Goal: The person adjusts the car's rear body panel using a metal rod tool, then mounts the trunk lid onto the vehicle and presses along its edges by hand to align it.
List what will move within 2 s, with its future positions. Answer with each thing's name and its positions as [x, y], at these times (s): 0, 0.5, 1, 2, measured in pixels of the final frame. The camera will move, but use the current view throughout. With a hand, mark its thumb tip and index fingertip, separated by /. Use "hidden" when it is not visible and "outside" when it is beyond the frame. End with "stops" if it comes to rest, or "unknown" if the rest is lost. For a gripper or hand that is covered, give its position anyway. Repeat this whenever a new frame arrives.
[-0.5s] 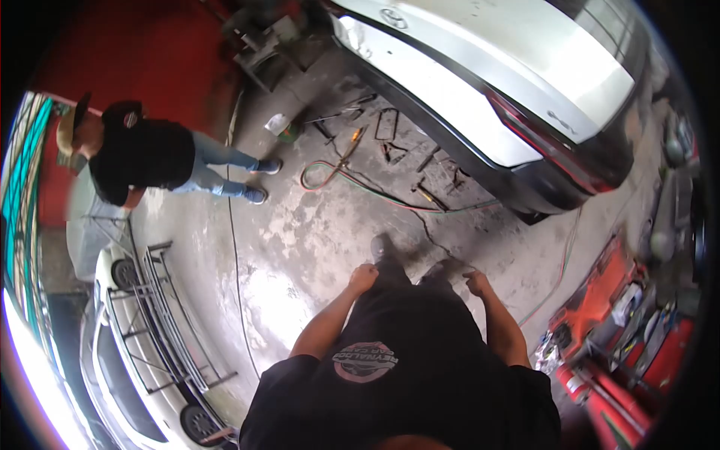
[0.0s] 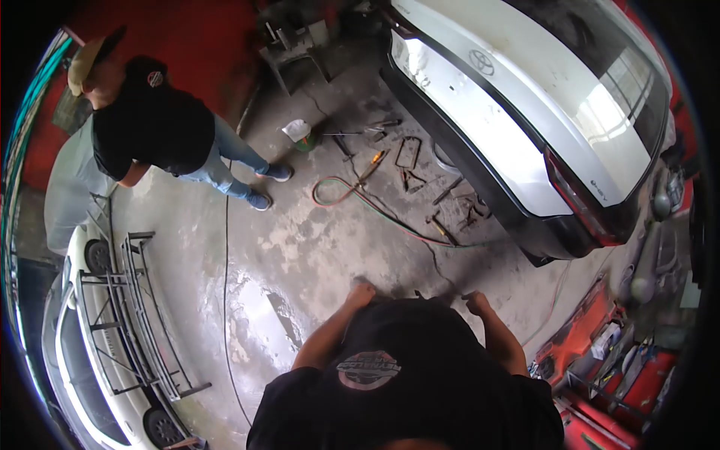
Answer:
left hand: [373, 290]/[371, 289] [308, 290]/[308, 290] [310, 278]/[311, 278] [264, 221]/[265, 224]
right hand: [467, 301]/[461, 297] [393, 265]/[386, 262] [398, 244]/[391, 246] [346, 258]/[342, 254]

